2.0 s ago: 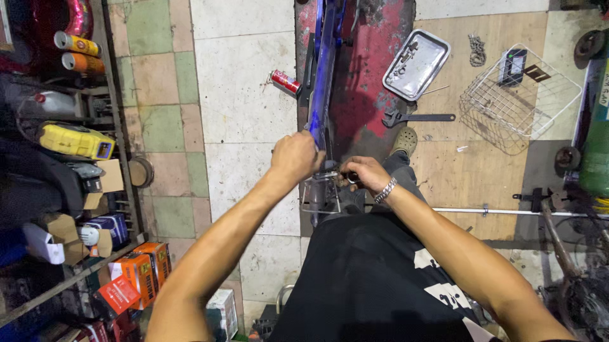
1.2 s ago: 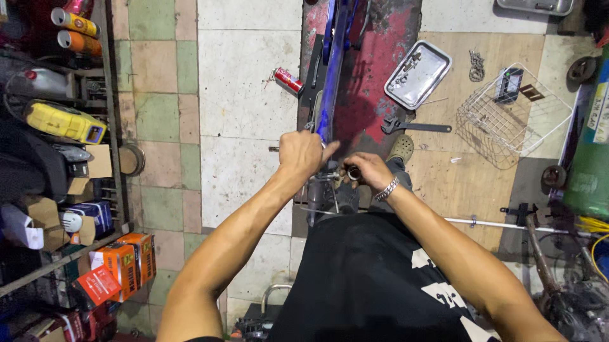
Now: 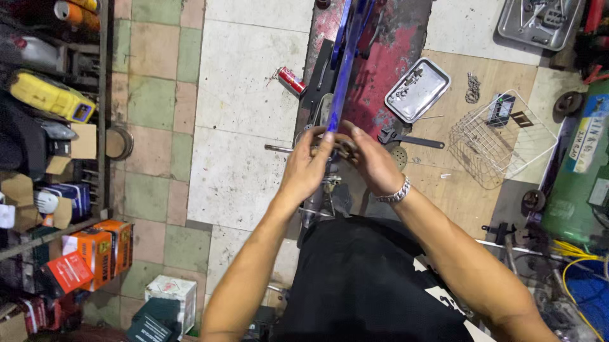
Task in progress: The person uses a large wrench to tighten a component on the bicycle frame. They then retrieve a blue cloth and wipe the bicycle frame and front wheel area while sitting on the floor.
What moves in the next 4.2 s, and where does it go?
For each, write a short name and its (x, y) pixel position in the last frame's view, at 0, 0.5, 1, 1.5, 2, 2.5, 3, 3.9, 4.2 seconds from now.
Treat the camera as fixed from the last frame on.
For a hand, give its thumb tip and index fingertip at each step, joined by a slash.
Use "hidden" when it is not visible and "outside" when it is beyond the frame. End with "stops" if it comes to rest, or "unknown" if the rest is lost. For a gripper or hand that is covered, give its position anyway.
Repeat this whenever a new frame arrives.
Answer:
threaded silver headset cup: (330, 146) (326, 153) (323, 157) hidden hidden hidden hidden hidden (321, 175)
left hand: (327, 138)/(326, 133) (309, 154)/(312, 162) (325, 170)/(322, 161) (316, 170)/(315, 168) (314, 177)/(315, 176) (314, 179)/(315, 178) (318, 182)/(318, 179) (317, 175)/(319, 174) (315, 179)/(312, 174)
right hand: (358, 131)/(340, 123) (321, 162)/(344, 145) (350, 173)/(361, 161) (334, 164)/(349, 160) (359, 164)/(358, 156) (359, 172)/(367, 161) (359, 161)/(356, 152) (360, 172)/(358, 163) (354, 173)/(352, 146)

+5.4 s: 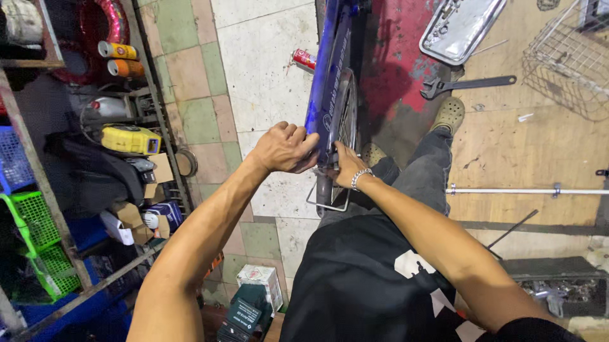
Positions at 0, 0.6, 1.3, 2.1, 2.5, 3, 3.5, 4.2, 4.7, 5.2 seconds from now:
left hand: (317, 153)/(307, 139) (313, 138)/(304, 127) (427, 102)/(432, 103) (420, 106)/(418, 116) (527, 16)/(538, 32) outside outside unknown
right hand: (328, 173)/(337, 141) (327, 163)/(334, 143) (402, 166)/(406, 165) (451, 145)/(446, 147) (541, 16)/outside outside/(553, 2) outside outside outside unknown

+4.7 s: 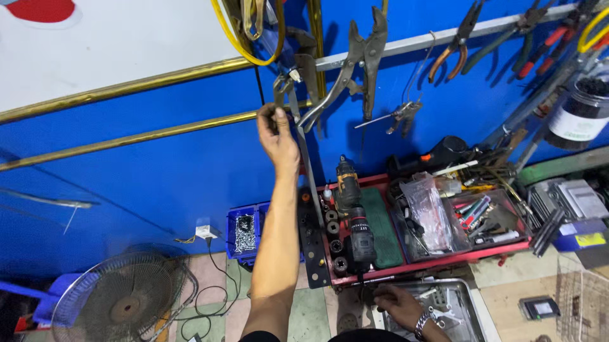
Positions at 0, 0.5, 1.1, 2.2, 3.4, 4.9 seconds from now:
large silver tongue-and-groove pliers: (282, 103) (330, 137) outside outside hidden hidden
left hand: (281, 109)/(278, 106) (309, 154)/(304, 145) outside outside unknown
right hand: (377, 300)/(376, 294) (377, 317)/(375, 307) outside outside unknown

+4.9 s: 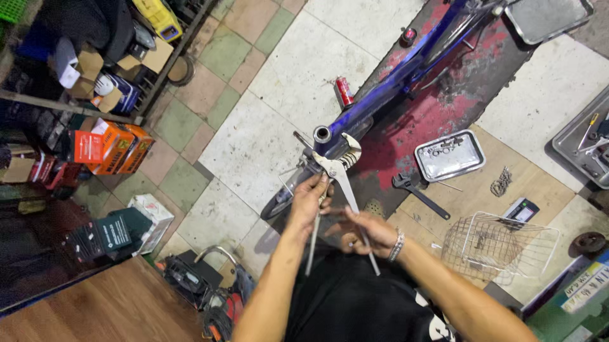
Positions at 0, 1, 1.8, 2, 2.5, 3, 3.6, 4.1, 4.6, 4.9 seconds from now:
large silver tongue-and-groove pliers: (338, 185) (336, 180) (349, 176) (351, 173) (374, 175) (383, 135) (422, 170) (411, 189) (413, 193) (411, 196)
threaded silver headset cup: (323, 134) (323, 134) (356, 135) (357, 135) (361, 142) (352, 154) (369, 156) hidden hidden hidden
left hand: (325, 178)/(331, 181) (331, 162)/(338, 165) (301, 199)/(281, 183) (301, 206)/(293, 186) (294, 204)/(297, 187) (287, 214)/(286, 195) (363, 156)/(379, 138) (369, 146)/(379, 137) (374, 152)/(382, 135) (374, 149)/(381, 132)
right hand: (351, 208)/(329, 215) (329, 198)/(314, 203) (334, 197)/(331, 212) (336, 199)/(334, 214) (377, 213)/(388, 222) (418, 135)/(409, 131) (444, 190)/(440, 200) (412, 212)/(399, 213) (412, 215)/(398, 215) (403, 224)/(391, 224)

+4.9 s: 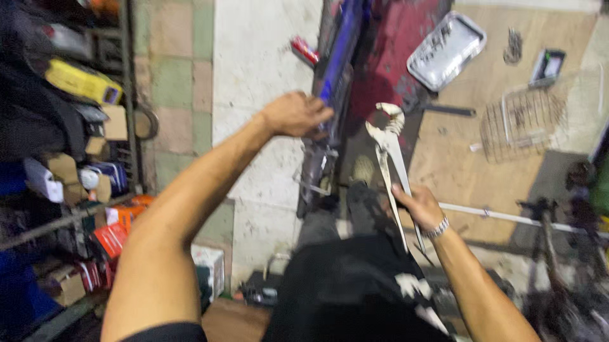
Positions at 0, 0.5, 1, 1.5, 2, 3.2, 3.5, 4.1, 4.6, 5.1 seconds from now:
large silver tongue-and-groove pliers: (393, 160) (396, 166) (376, 229) (364, 228) (357, 224) (302, 187) (304, 182) (307, 181) (328, 188) (368, 181)
threaded silver headset cup: hidden (325, 126) (344, 139) (344, 139) (344, 139) (344, 139) (344, 139) (347, 138) (338, 135) (331, 146)
left hand: (325, 139)/(323, 119) (330, 135)/(321, 107) (338, 217)/(317, 204) (319, 216)/(315, 203) (318, 220)/(313, 207) (315, 160)/(318, 170) (320, 152)/(321, 162) (322, 152)/(326, 161) (323, 206)/(347, 205) (374, 202)/(390, 186)
right hand: (397, 194)/(388, 197) (394, 195)/(388, 179) (371, 236)/(364, 233) (354, 239)/(347, 233) (349, 235)/(342, 230) (282, 213)/(286, 193) (282, 202)/(285, 181) (278, 198)/(271, 192) (314, 219)/(311, 223) (482, 266)/(461, 226)

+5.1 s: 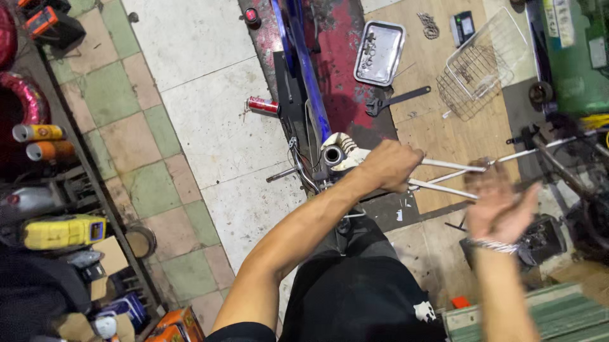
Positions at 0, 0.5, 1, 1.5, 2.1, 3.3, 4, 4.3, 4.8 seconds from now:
large silver tongue-and-groove pliers: (388, 165) (392, 163) (393, 165) (390, 164) (352, 120) (352, 180) (378, 98) (341, 97) (296, 137)
threaded silver headset cup: (333, 155) (339, 151) (340, 151) (340, 153) (352, 167) (346, 136) (343, 127) (347, 141) (349, 147)
left hand: (404, 180)/(410, 160) (411, 182)/(415, 162) (414, 174)/(415, 162) (415, 173)/(415, 162) (297, 128)/(289, 119) (370, 185)/(368, 193) (338, 164)/(332, 156) (326, 115)/(325, 111) (279, 117)/(287, 118)
right hand: (532, 184)/(490, 161) (465, 187)/(491, 165) (475, 186)/(493, 170) (496, 171)/(483, 175) (341, 35)/(348, 45) (351, 271)/(345, 248) (418, 78)/(407, 69) (350, 66)/(321, 60) (255, 85)/(234, 63)

